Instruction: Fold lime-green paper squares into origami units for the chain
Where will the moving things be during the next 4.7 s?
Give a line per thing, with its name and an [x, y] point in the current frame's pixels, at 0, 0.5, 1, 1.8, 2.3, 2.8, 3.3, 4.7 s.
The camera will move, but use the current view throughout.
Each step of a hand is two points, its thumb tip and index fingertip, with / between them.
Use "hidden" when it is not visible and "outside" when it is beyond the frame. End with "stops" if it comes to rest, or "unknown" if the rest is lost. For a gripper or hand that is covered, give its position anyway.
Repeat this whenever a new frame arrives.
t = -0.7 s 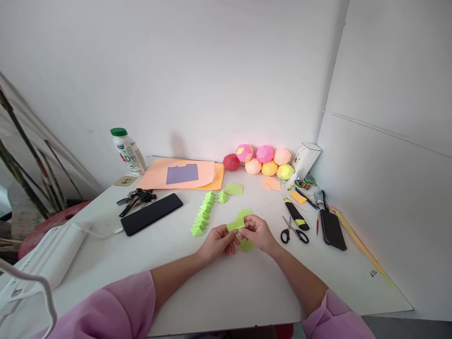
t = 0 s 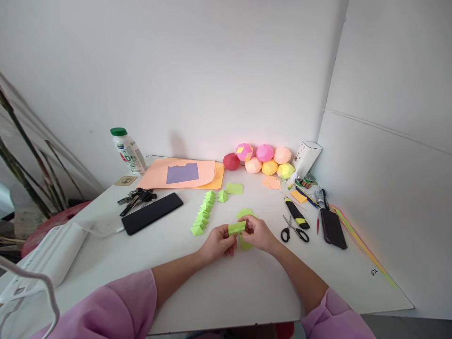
left hand: [240, 234]/[235, 238] [240, 234]/[235, 237] [239, 229]/[234, 236] [239, 230]/[236, 234] [234, 223]/[233, 226] [238, 227]/[234, 225] [238, 230]/[237, 235] [238, 229]/[236, 237]
right hand: [243, 234]/[239, 225] [240, 234]/[236, 229] [241, 232]/[239, 226] [241, 228]/[242, 228] [239, 244]/[236, 231] [239, 236]/[239, 236] [240, 229]/[240, 228] [242, 227]/[241, 226]

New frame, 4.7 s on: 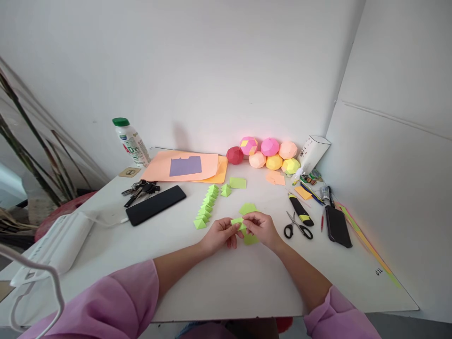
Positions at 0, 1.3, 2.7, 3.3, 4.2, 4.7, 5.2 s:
left hand: [240, 224]/[238, 231] [241, 227]/[240, 230] [237, 225]/[232, 229] [237, 220]/[236, 223] [240, 223]/[235, 229] [240, 223]/[237, 222] [241, 226]/[239, 225]
right hand: [244, 222]/[243, 221] [242, 231]/[238, 220] [249, 219]/[245, 215] [242, 232]/[240, 227] [246, 226]/[246, 230] stops

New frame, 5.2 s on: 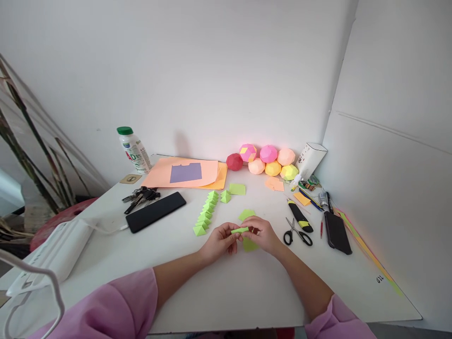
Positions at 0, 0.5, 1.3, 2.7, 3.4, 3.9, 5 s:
right hand: [243, 233]/[240, 229] [243, 232]/[243, 233] [243, 229]/[243, 229] [244, 234]/[246, 238] [245, 230]/[245, 228] [244, 230]/[244, 230] [243, 231]/[240, 233]

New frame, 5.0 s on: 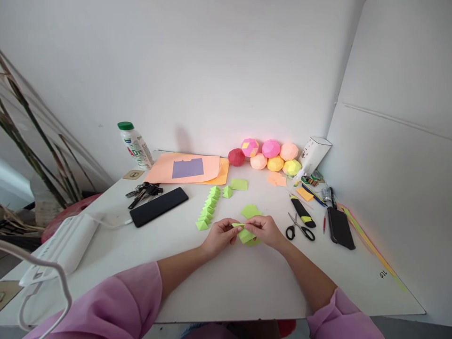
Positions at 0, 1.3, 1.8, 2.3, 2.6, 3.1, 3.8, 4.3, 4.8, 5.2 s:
left hand: [242, 227]/[240, 228] [242, 228]/[238, 229] [237, 221]/[236, 224] [242, 231]/[237, 233] [241, 228]/[236, 231] [236, 219]/[235, 222] [236, 222]/[231, 222] [239, 229]/[242, 215] [239, 228]/[243, 221] [241, 228]/[242, 229]
right hand: [245, 226]/[243, 228] [245, 229]/[244, 232] [249, 225]/[250, 230] [248, 231]/[248, 234] [251, 224]/[252, 226] [247, 224]/[244, 226] [244, 228]/[242, 217] [244, 230]/[246, 225] [245, 226]/[249, 226] [246, 225]/[246, 222]

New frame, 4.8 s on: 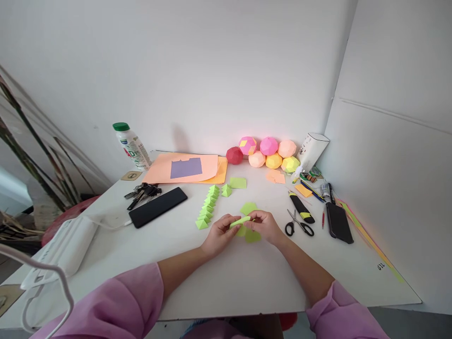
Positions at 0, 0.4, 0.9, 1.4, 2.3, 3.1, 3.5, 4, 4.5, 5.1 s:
lime-green paper square: [241, 222] [240, 224] [240, 225] [239, 226] [241, 229] [242, 232] [243, 233] [240, 236] [242, 234] [242, 231]
left hand: [239, 226]/[243, 219] [240, 226]/[242, 226] [240, 227]/[242, 229] [240, 228]/[241, 229] [240, 225]/[240, 227] [240, 226]/[242, 231] [241, 227]/[240, 228] [242, 228]/[238, 231] stops
right hand: [245, 224]/[248, 224] [245, 223]/[246, 220] [245, 223]/[246, 222] [247, 221]/[245, 224] [246, 222]/[244, 225] [246, 222]/[245, 227] [247, 223]/[246, 228] [243, 227]/[242, 232] [245, 226]/[245, 229] [248, 223]/[247, 223]

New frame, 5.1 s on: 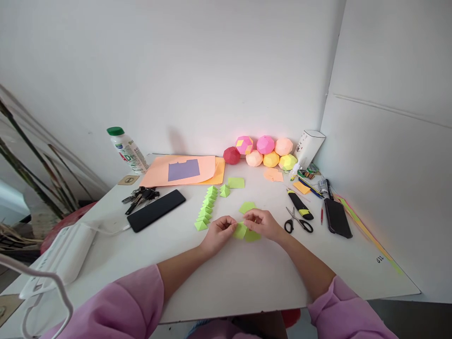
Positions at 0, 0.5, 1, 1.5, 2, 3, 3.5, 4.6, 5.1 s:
left hand: [238, 223]/[235, 228] [236, 218]/[237, 223] [237, 223]/[235, 216] [239, 226]/[238, 220] [240, 230]/[236, 216] [237, 227]/[239, 215] [240, 227]/[242, 219] [240, 229]/[241, 231] [240, 230]/[241, 232]

